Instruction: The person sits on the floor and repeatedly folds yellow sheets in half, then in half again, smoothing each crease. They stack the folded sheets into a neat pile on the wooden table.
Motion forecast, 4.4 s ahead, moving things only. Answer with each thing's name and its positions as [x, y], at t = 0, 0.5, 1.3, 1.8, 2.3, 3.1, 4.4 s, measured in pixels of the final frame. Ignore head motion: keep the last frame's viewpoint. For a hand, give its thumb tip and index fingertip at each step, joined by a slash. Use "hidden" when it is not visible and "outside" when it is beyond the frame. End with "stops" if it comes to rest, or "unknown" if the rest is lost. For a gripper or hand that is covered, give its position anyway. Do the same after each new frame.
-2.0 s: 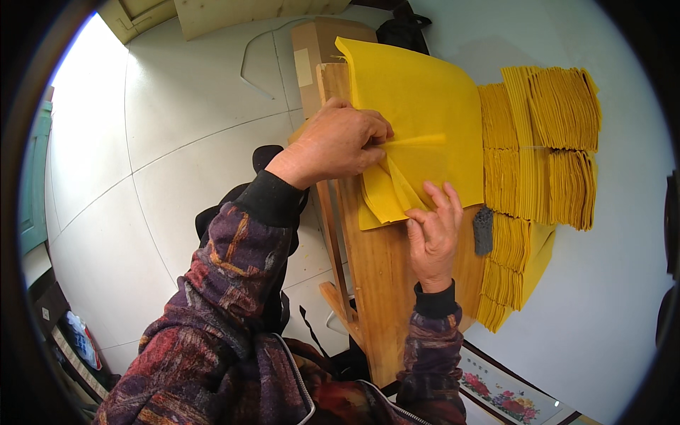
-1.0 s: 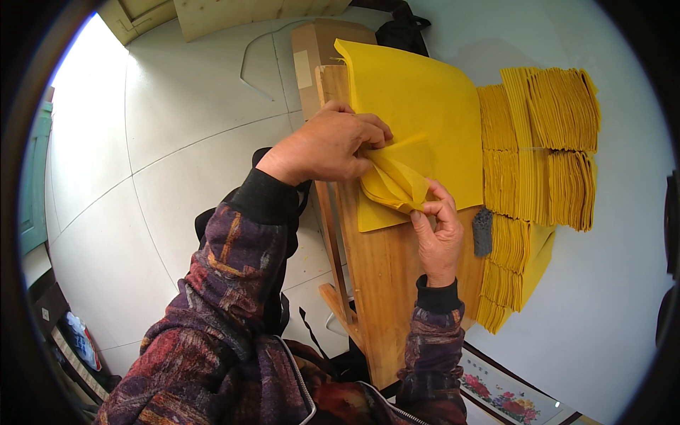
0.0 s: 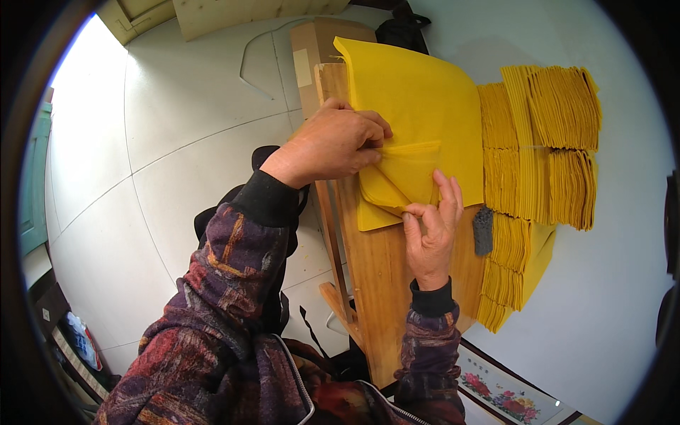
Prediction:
left hand: [373, 156]/[368, 151] [362, 160]/[363, 155] [374, 155]/[367, 150] [374, 155]/[366, 151] [374, 156]/[365, 150] [370, 159]/[366, 151] [359, 163]/[363, 158]
right hand: [408, 214]/[409, 212] [407, 212]/[414, 215] [391, 230]/[401, 215] [398, 223]/[399, 213] [397, 221]/[401, 218] [396, 222]/[399, 218] [416, 210]/[416, 198]

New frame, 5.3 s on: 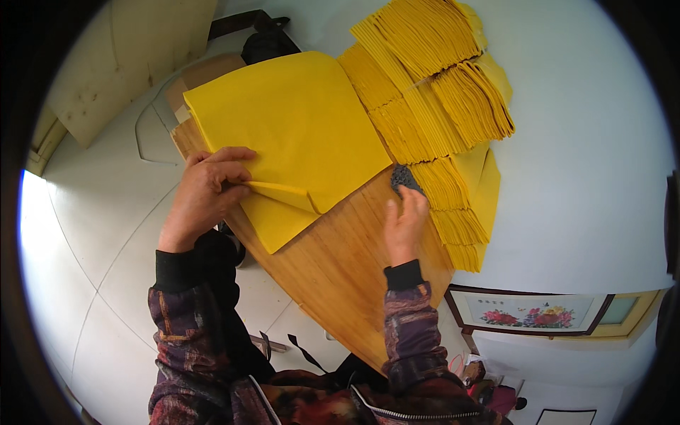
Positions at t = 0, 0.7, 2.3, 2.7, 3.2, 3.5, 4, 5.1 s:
batch of yellow paper sheets: [294, 132] [283, 137] stops
left hand: [239, 196]/[242, 188] [252, 182]/[249, 176] [249, 186]/[247, 183] [255, 180]/[248, 177] [254, 184]/[248, 180] [238, 193]/[245, 181] [244, 193]/[249, 178] [252, 186]/[249, 180]
right hand: [391, 200]/[400, 188] [315, 234]/[311, 222] [316, 218]/[315, 206] [318, 216]/[324, 189] [315, 221]/[312, 219] [316, 220]/[315, 216] [317, 220]/[318, 215] [315, 212]/[325, 182]

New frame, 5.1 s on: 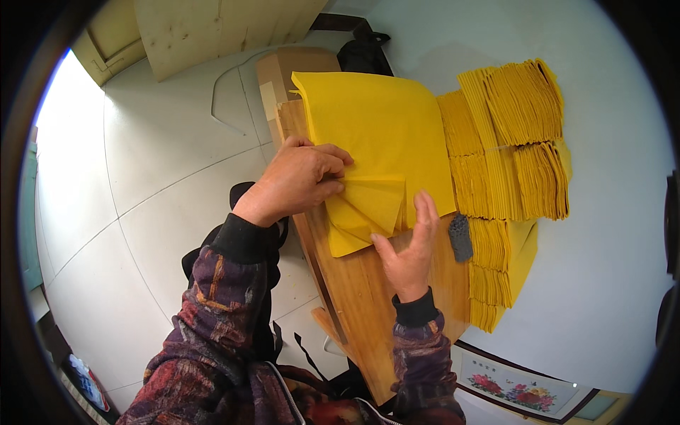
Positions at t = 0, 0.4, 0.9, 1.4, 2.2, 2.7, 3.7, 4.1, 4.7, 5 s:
batch of yellow paper sheets: [381, 151] [381, 152] [381, 151] [380, 151] [388, 166] [397, 303] [411, 323] stops
left hand: [336, 188]/[334, 181] [322, 193]/[335, 183] [331, 189]/[335, 189] [333, 190]/[336, 189] [314, 183]/[347, 154] [317, 224]/[344, 205] [332, 308]/[369, 302] [341, 330]/[363, 328] [353, 324]/[357, 321] [345, 345]/[360, 327]
right hand: [381, 232]/[402, 210] [388, 227]/[393, 210] [374, 217]/[381, 214] [370, 221]/[376, 216] [396, 259]/[393, 245] [385, 374]/[385, 370] [362, 373]/[379, 368] [360, 371]/[377, 369] [376, 368]/[376, 364] [377, 364]/[376, 360]

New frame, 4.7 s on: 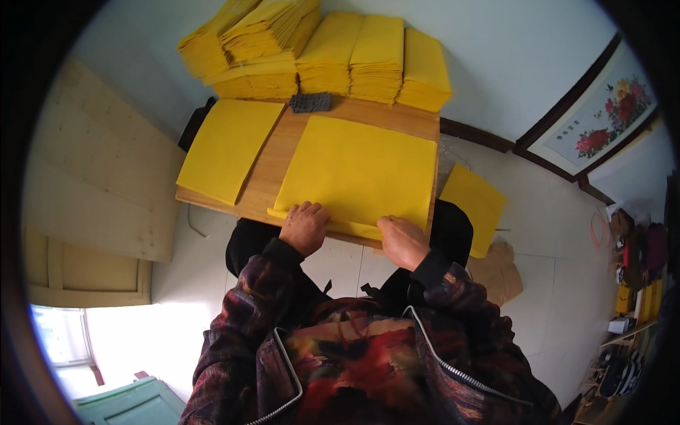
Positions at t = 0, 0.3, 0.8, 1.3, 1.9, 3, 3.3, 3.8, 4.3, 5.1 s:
batch of yellow paper sheets: [363, 174] [360, 177] [359, 179] [356, 190] [356, 190] [354, 187] [355, 185] stops
left hand: [321, 224]/[324, 220] [339, 243]/[330, 221] [336, 243]/[329, 222] [303, 188]/[292, 165] [293, 167]/[287, 156] [321, 255]/[330, 236] [319, 242]/[327, 234] [344, 247]/[341, 225] [347, 244]/[338, 221] [345, 236]/[337, 216]
right hand: [389, 234]/[387, 231] [389, 231]/[388, 228] [348, 245]/[355, 225] [419, 186]/[424, 175] [418, 181]/[427, 170] [363, 257]/[360, 245] [367, 249]/[365, 245] [367, 231]/[366, 231] [359, 236]/[361, 224] [355, 229]/[362, 217]

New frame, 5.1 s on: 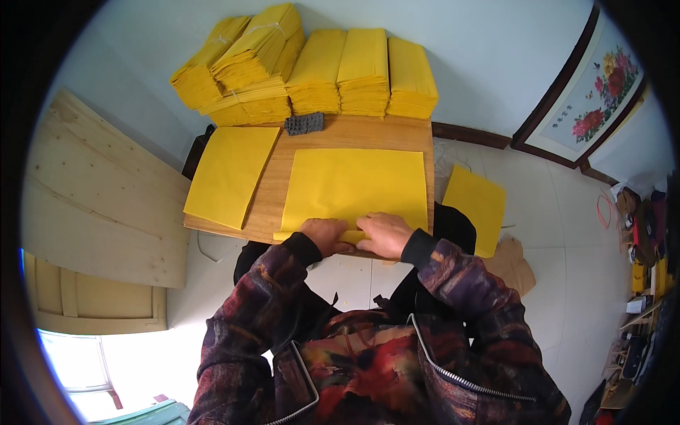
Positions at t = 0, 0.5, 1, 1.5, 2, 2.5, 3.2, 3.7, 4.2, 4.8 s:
batch of yellow paper sheets: [356, 195] [357, 200] [360, 206] [357, 210] [354, 216] [354, 244] [348, 261] [347, 252] [345, 268] [341, 264]
left hand: [350, 250]/[341, 232] [340, 247]/[334, 232] [343, 247]/[338, 233] [339, 254]/[337, 240] [341, 264]/[341, 247] [338, 266]/[336, 248] [331, 278]/[328, 261] [332, 275]/[332, 253] [328, 275]/[329, 253] [327, 286]/[327, 266]
right hand: [359, 243]/[365, 230] [363, 249]/[367, 236] [373, 253]/[372, 236] [378, 245]/[379, 234] [384, 242]/[384, 233] [376, 268]/[374, 249] [371, 262]/[370, 242] [374, 262]/[370, 244] [376, 287]/[367, 264] [374, 277]/[368, 249]

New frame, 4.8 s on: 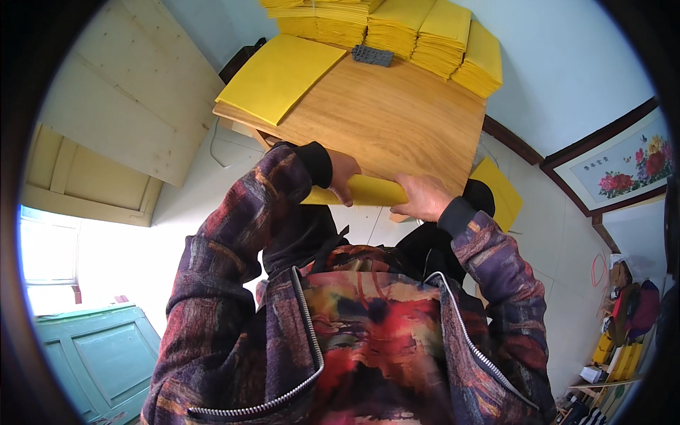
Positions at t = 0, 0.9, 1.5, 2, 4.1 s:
batch of yellow paper sheets: [365, 191] [364, 167] [329, 170] [321, 166] [402, 138]
left hand: [346, 207]/[351, 189] [347, 186]/[347, 178] [350, 188]/[368, 174] [356, 180]/[364, 172] [389, 220]/[402, 192]
right hand: [393, 216]/[394, 188] [398, 212]/[394, 196] [381, 223]/[376, 208] [371, 210]/[375, 181] [444, 105]/[446, 106]

